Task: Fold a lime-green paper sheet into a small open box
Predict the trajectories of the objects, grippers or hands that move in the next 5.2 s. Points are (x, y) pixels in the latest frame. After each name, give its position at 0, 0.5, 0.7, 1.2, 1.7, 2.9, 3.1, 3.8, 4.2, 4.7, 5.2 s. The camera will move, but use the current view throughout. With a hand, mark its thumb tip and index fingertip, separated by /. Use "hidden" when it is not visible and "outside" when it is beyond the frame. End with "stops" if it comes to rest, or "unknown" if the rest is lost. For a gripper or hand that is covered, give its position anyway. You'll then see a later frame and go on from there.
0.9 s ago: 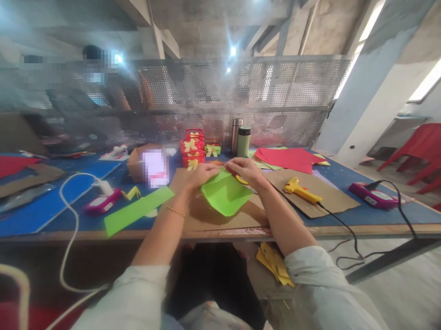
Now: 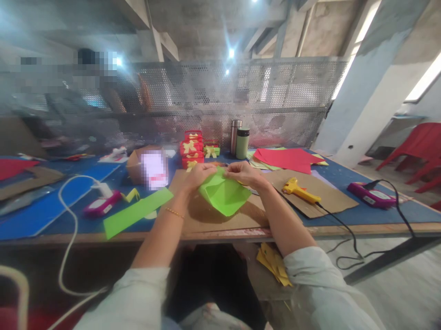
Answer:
folded lime-green paper box: (225, 192) (224, 191) (224, 190) (224, 191) (226, 194) (225, 199) stops
right hand: (222, 175)/(230, 178) (224, 177)/(227, 176) (225, 178)/(225, 175) (224, 173)/(224, 177) (222, 168)/(223, 170) (223, 174)/(220, 176) (223, 174)/(220, 177) (224, 173)/(222, 175) (221, 173)/(230, 179) stops

